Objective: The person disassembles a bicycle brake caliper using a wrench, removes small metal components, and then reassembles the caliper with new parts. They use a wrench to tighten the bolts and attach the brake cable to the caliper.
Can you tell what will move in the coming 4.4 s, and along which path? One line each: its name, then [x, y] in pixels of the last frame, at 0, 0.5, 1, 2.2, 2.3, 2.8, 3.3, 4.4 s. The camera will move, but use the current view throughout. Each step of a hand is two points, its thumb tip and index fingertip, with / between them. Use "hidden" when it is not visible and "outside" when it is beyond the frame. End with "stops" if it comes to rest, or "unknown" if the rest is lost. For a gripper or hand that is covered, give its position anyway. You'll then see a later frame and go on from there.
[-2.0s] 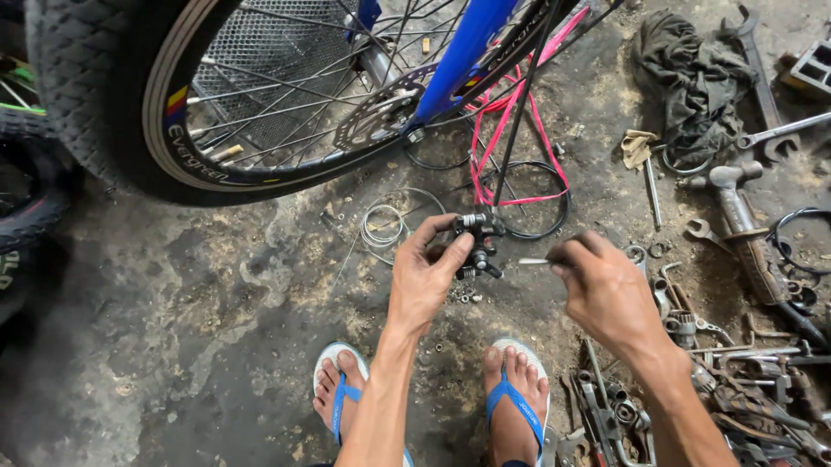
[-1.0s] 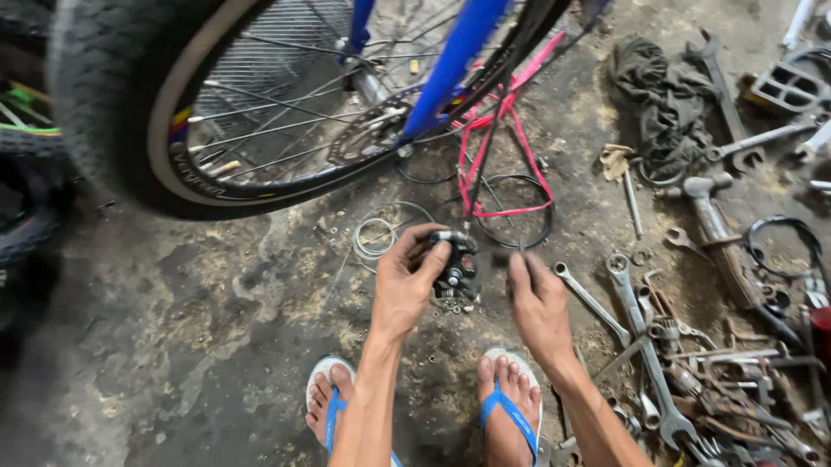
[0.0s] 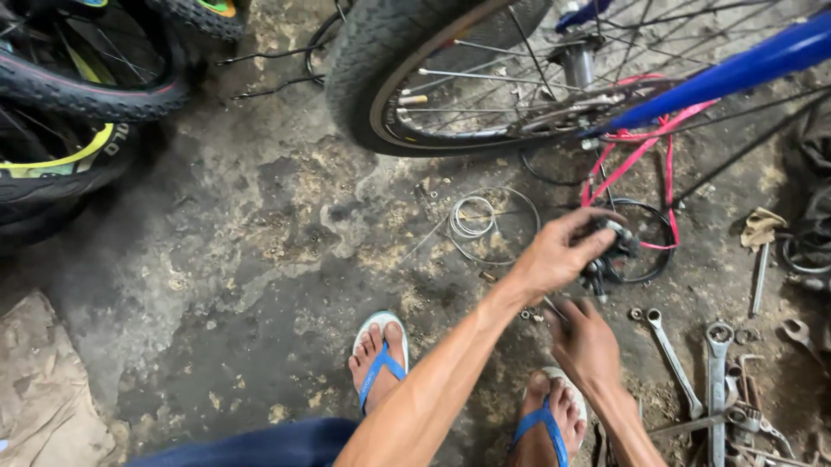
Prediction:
black brake caliper: [610, 252] [602, 266] [591, 248] [589, 248] [589, 248] [592, 247] [586, 254] [631, 290]
long silver hex key: [556, 311] [485, 206] [470, 203] [483, 200] [478, 202] [446, 202] hidden [700, 310]
black brake cable: [747, 149] [681, 226] [657, 222] [646, 223] [646, 224] hidden hidden [712, 165]
left hand: [614, 237]/[624, 223] [602, 250]/[613, 238] [588, 237]/[603, 226] [587, 232]/[604, 223] [585, 232]/[603, 222] [588, 235]/[603, 223] [591, 229]/[604, 213] [641, 275]/[642, 252]
right hand: [548, 316]/[548, 301] [473, 206]/[463, 196] [461, 195]/[461, 211] [475, 204]/[469, 203] [462, 203]/[468, 202] [437, 206]/[433, 201] [573, 315]/[567, 308] [694, 338]/[692, 313]

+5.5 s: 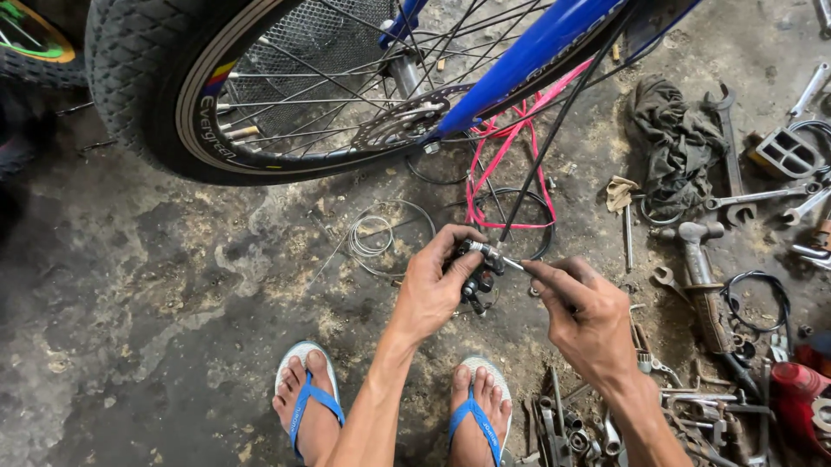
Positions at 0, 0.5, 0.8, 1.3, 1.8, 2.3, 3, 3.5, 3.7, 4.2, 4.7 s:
black brake caliper: [478, 270] [481, 267] [487, 269] [491, 270] [496, 276] [496, 272] [503, 265] [487, 273] [490, 274] [494, 282] [497, 286]
long silver hex key: [519, 267] [521, 263] [525, 267] [527, 269] [530, 275] [516, 333] stops
black brake cable: [552, 136] [550, 135] [557, 138] [557, 136] [555, 139] [541, 151] [545, 144] [529, 152] [527, 153] [541, 149] [551, 148]
left hand: [481, 254]/[484, 245] [479, 257]/[486, 242] [487, 258]/[495, 244] [488, 258]/[496, 248] [494, 262]/[500, 253] [494, 257]/[503, 246] [505, 247]/[513, 237] [491, 253]/[496, 242] [491, 253]/[496, 243] [497, 262]/[503, 250] [501, 268]/[506, 257]
right hand: [538, 288]/[528, 263] [543, 274]/[544, 277] [554, 279]/[541, 280] [554, 281]/[552, 281] [551, 282]/[558, 278] [533, 260]/[518, 277] [527, 249]/[529, 263] [568, 305]/[574, 293] [557, 308]/[566, 301] [548, 272]/[546, 262] [517, 252]/[508, 250]

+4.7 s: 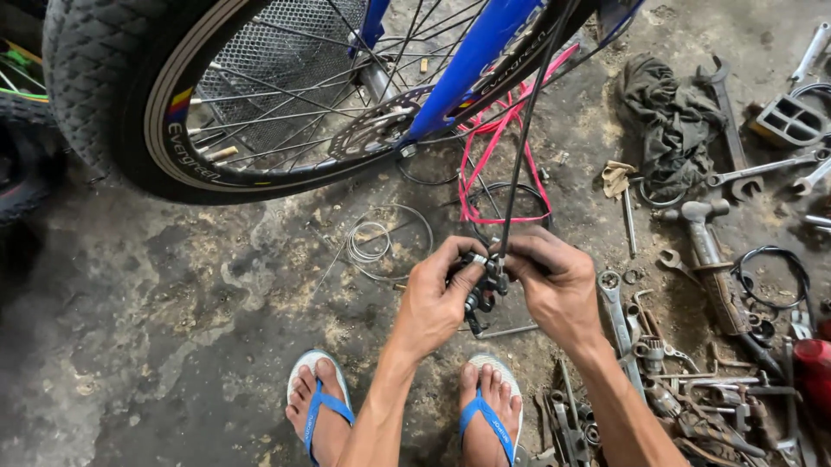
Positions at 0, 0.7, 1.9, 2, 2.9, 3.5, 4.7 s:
black brake caliper: [482, 285] [480, 290] [497, 299] [500, 299] [488, 296] [488, 294] [480, 284]
left hand: [485, 266]/[490, 256] [485, 271]/[487, 259] [492, 280]/[497, 274] [498, 281]/[501, 275] [490, 278]/[494, 269] [486, 274]/[488, 268] [491, 267]/[494, 258]
right hand: [499, 250]/[489, 249] [497, 261]/[490, 260] [511, 263]/[500, 273] [515, 264]/[503, 274] [519, 284]/[500, 279] [520, 297]/[515, 282] [503, 268]/[505, 268]

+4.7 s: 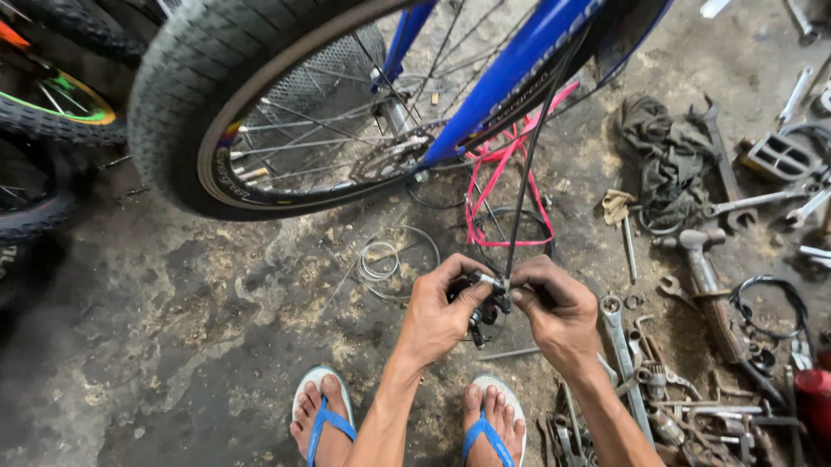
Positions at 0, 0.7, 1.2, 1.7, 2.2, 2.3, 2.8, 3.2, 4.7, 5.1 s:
long silver hex key: [510, 354] [524, 353] [555, 304] [535, 297] [534, 304] [533, 305] [540, 316] [543, 315] [530, 299] [528, 296]
right hand: [508, 287]/[510, 286] [564, 361]/[555, 337] [593, 338]/[589, 316] [580, 324]/[573, 305] [573, 325]/[565, 305] [569, 329]/[562, 307] [570, 335]/[566, 322] [570, 333]/[566, 320] [542, 316]/[539, 294] [539, 302]/[538, 291]

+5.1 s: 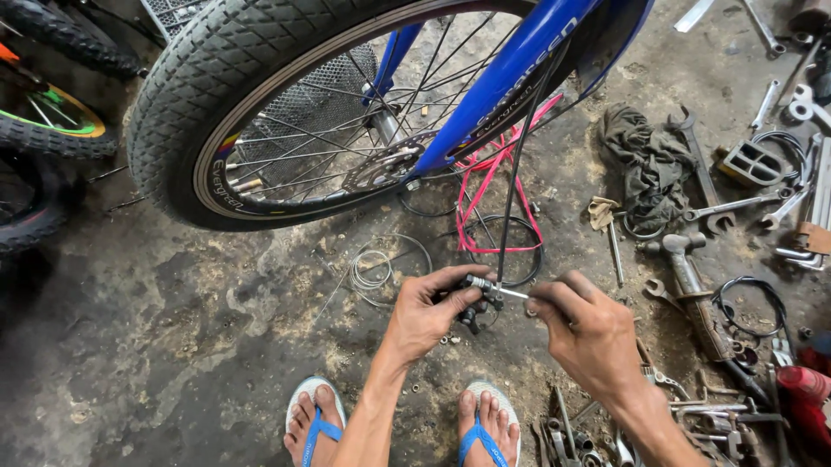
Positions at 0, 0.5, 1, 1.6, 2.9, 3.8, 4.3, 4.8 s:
black brake caliper: [475, 298] [476, 296] [459, 295] [458, 299] [445, 267] [451, 261] [456, 256] [460, 258]
long silver hex key: [519, 296] [514, 295] [534, 293] [537, 289] [524, 281] [514, 260] [508, 293] [472, 340]
black brake cable: [513, 182] [512, 174] [492, 177] [485, 180] [482, 169] [479, 159] [467, 163] [469, 161]
left hand: [482, 293]/[490, 272] [482, 285]/[492, 271] [459, 276]/[466, 263] [457, 271]/[459, 260] [433, 223]/[449, 220] [445, 221]/[454, 224] [439, 213]/[459, 225] [433, 219]/[450, 227]
right hand: [531, 303]/[530, 293] [529, 305]/[522, 302] [581, 313]/[582, 278] [593, 306]/[581, 299] [525, 316]/[534, 293] [511, 336]/[513, 290] [516, 297]/[503, 302] [497, 288]/[481, 303]

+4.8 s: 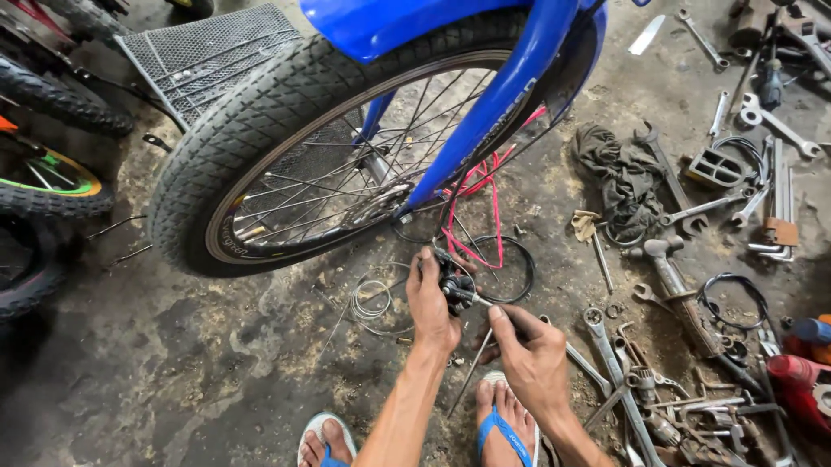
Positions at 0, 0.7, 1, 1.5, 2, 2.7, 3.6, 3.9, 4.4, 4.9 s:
black brake caliper: [456, 285] [459, 288] [461, 295] [450, 286] [452, 284] [452, 285] [463, 291] [464, 295] [469, 297] [468, 301]
long silver hex key: [475, 363] [488, 322] [546, 261] [521, 328] [548, 308] [546, 309] [556, 298] [555, 304] [564, 308] [561, 309]
black brake cable: [456, 195] [462, 196] [476, 199] [456, 203] stops
left hand: [427, 251]/[444, 257] [432, 253]/[454, 262] [451, 249]/[459, 267] [426, 251]/[437, 261] [425, 251]/[439, 259] [426, 255]/[438, 263] [431, 267]/[433, 268] [431, 270]/[441, 267] [437, 274]/[449, 276] [437, 277]/[450, 280]
right hand: [493, 311]/[480, 327] [494, 331]/[487, 347] [528, 326]/[493, 320] [567, 311]/[554, 307] [624, 315]/[606, 313] [606, 319]/[607, 317] [604, 304]/[608, 292] [600, 306]/[604, 298] [610, 307]/[607, 304] [610, 305]/[608, 303]

